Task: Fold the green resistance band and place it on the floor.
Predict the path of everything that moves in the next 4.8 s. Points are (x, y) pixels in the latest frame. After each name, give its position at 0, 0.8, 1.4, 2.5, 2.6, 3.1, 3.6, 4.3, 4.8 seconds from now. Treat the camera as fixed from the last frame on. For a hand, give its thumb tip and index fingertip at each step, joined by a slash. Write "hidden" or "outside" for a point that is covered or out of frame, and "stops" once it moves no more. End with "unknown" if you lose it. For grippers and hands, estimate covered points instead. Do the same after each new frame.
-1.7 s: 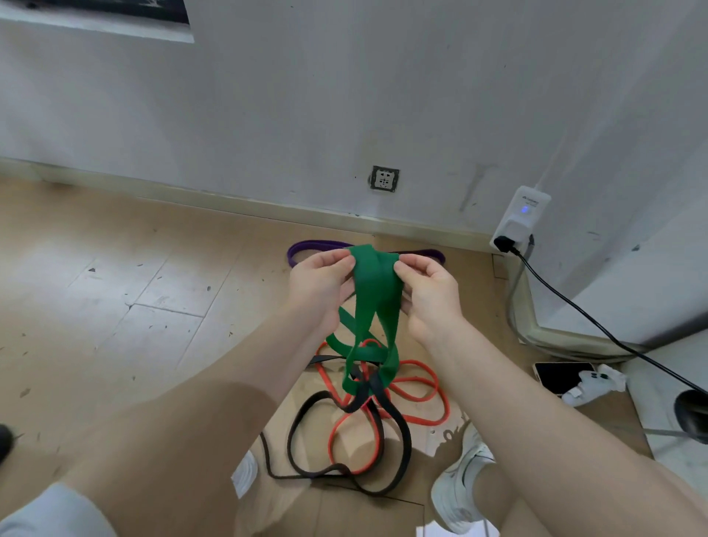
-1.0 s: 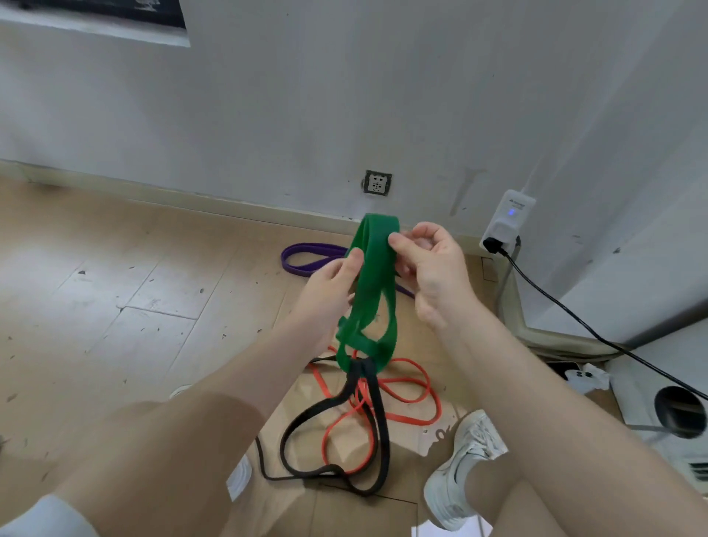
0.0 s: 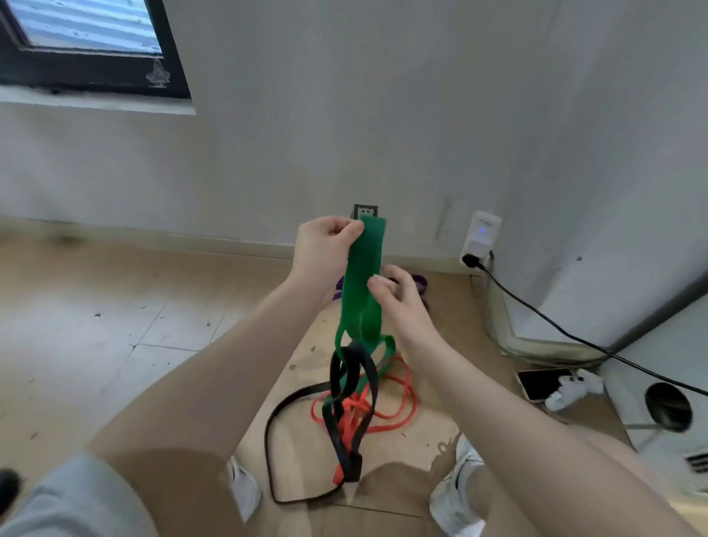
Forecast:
green resistance band: (362, 288) (391, 314) (394, 315) (412, 327) (410, 318) (389, 302) (400, 324) (395, 285) (382, 264)
black resistance band: (337, 421) (361, 401) (340, 388) (313, 405) stops
left hand: (356, 218)/(366, 224) (368, 349)/(369, 323) (361, 362)/(362, 332) (333, 315)/(324, 302) (375, 285)/(387, 289) (369, 301)/(383, 314) (347, 326)/(355, 311) (339, 277)/(351, 274) (377, 289)/(344, 251)
right hand: (366, 276)/(378, 265) (394, 268)/(391, 263) (415, 276)/(419, 267) (438, 273)/(447, 269) (429, 267)/(438, 260) (430, 258)/(443, 259) (440, 296)/(456, 287) (426, 294)/(431, 284) (414, 289)/(417, 289)

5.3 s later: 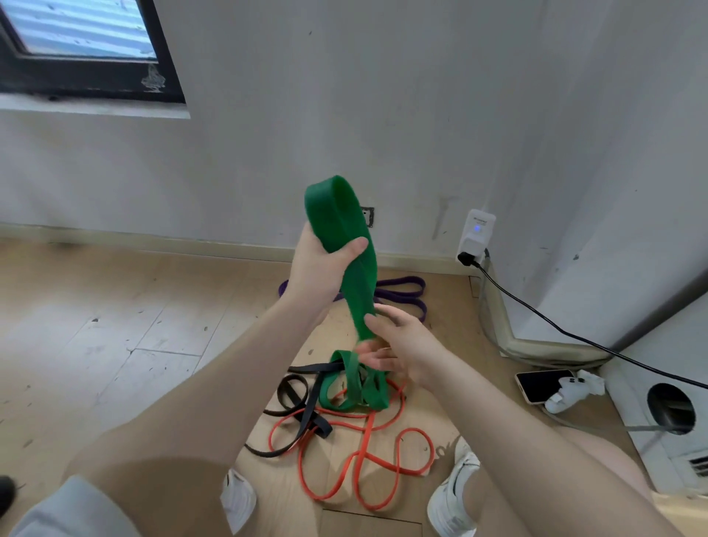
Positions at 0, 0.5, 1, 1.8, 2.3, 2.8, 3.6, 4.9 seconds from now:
green resistance band: (357, 282) (348, 315) (364, 288) (394, 208) (362, 111) (363, 303) (398, 223) (361, 331)
left hand: (360, 238)/(343, 219) (392, 246)/(358, 209) (368, 297)/(362, 273) (276, 140)/(274, 142) (283, 230)/(291, 262) (403, 205)/(402, 153) (364, 186)/(370, 164) (369, 250)/(378, 220)
right hand: (364, 315)/(365, 307) (352, 284)/(346, 286) (375, 224)/(368, 229) (406, 232)/(424, 205) (342, 122)/(346, 106) (370, 190)/(390, 154) (401, 278)/(407, 250) (386, 241)/(392, 223)

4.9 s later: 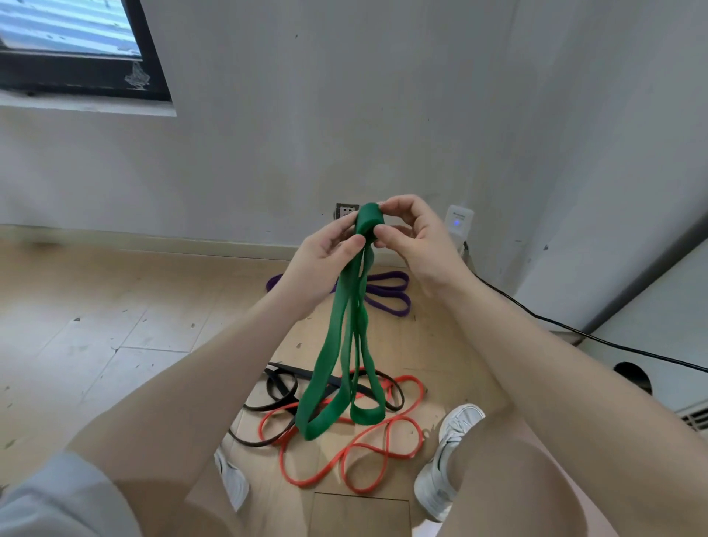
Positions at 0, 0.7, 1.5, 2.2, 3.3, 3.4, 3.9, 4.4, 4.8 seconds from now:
green resistance band: (352, 310) (355, 305) (368, 284) (338, 289) (339, 317) (343, 317) (346, 315) (339, 312) (334, 304)
left hand: (358, 236)/(366, 209) (371, 239)/(361, 209) (341, 205)/(322, 193) (287, 286)/(289, 293) (313, 337)/(321, 324) (312, 337)/(321, 324) (309, 336)/(319, 320) (308, 326)/(307, 317) (299, 313)/(306, 303)
right hand: (374, 228)/(379, 210) (372, 231)/(375, 204) (358, 310)/(370, 298) (355, 304)/(353, 293) (358, 339)/(364, 318) (371, 339)/(372, 318) (373, 338)/(378, 317) (376, 323)/(374, 312) (377, 321)/(376, 311)

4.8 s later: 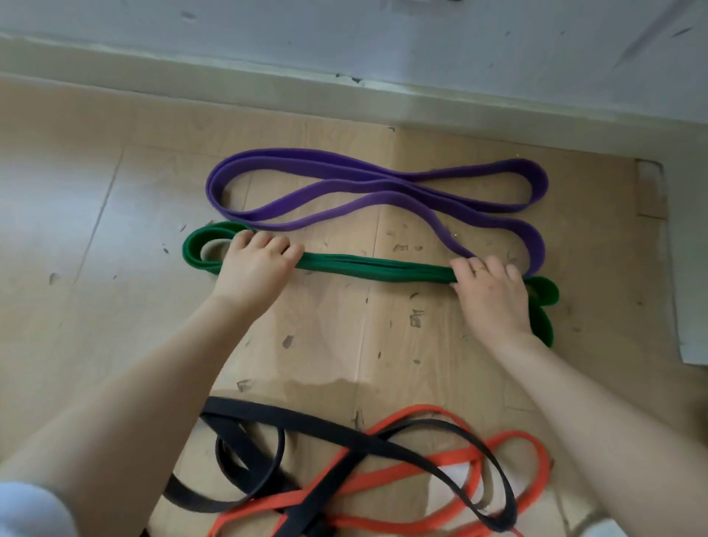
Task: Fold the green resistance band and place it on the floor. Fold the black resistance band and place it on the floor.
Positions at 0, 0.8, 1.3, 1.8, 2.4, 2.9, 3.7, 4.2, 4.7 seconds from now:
green resistance band: (371, 268) (377, 301) stops
black resistance band: (326, 448) (308, 459) outside hidden hidden hidden hidden hidden hidden
left hand: (285, 266)/(301, 237) (291, 389)/(310, 351) outside unknown
right hand: (460, 292)/(459, 266) (420, 494)/(426, 452) outside unknown

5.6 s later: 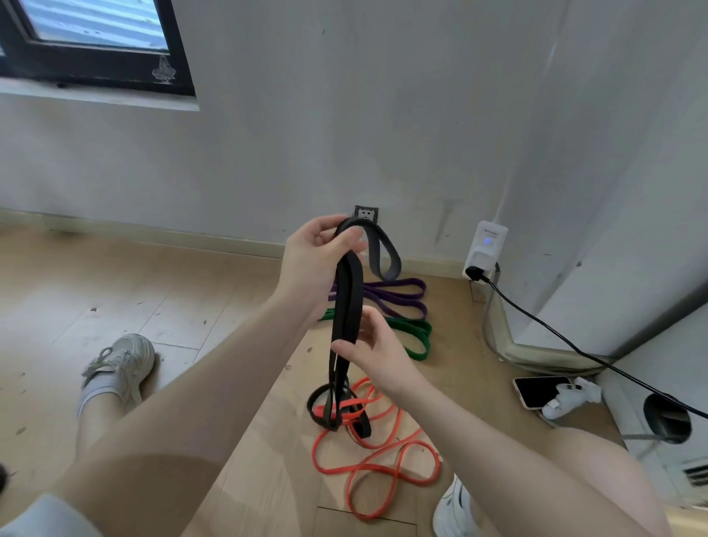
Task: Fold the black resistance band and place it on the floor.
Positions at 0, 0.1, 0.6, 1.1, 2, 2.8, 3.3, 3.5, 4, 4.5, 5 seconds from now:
black resistance band: (348, 310) (346, 305) (329, 254) (337, 274) (362, 310) (351, 249) (340, 262) (335, 289) (337, 353) (337, 325) (342, 293)
left hand: (357, 230)/(353, 220) (344, 210)/(340, 205) (328, 165)/(316, 161) (331, 159)/(319, 158) (364, 295)/(372, 283) (333, 154)/(340, 156) (308, 169)/(312, 171) (304, 194)/(320, 211) (336, 303)/(342, 294) (340, 267)/(342, 252) (312, 216)/(338, 233)
right hand: (329, 340)/(337, 312) (328, 325)/(337, 296) (363, 271)/(355, 253) (327, 284)/(327, 270) (381, 228)/(374, 236) (341, 262)/(341, 241) (342, 270)/(345, 269) (341, 265)/(338, 266) (345, 294)/(343, 297) (351, 302)/(346, 285) (348, 253)/(336, 250)

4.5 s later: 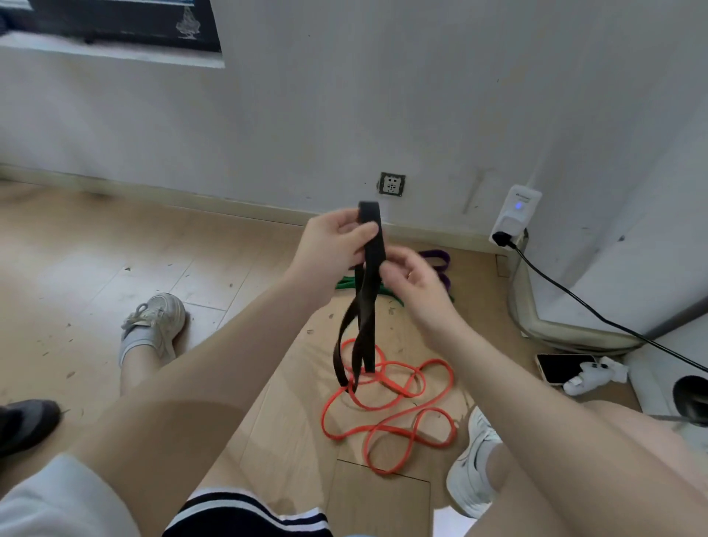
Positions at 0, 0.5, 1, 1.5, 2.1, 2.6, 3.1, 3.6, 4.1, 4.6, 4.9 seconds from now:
black resistance band: (367, 288) (374, 255) (384, 273) (380, 251) (368, 285) (370, 292) (368, 303) (384, 242) (375, 278) (364, 277) (337, 325)
orange resistance band: (389, 412) (389, 412) (389, 412) (389, 412) (389, 412) (389, 412) (389, 412) (389, 412) (389, 412) (402, 398) (411, 393)
left hand: (373, 229)/(375, 214) (346, 174)/(371, 194) (385, 251)/(389, 240) (375, 222)/(388, 221) (353, 247)/(366, 241) (358, 252)/(369, 254) (371, 255)/(378, 255) (369, 164)/(377, 179) (393, 225)/(391, 215) (365, 220)/(362, 216) (319, 265)/(309, 266)
right hand: (382, 266)/(377, 249) (382, 215)/(371, 210) (384, 183)/(383, 190) (398, 177)/(386, 189) (377, 253)/(372, 240) (382, 253)/(373, 245) (378, 253)/(384, 242) (393, 207)/(389, 195) (388, 208)/(377, 202) (368, 322)/(355, 327) (398, 332)/(404, 328)

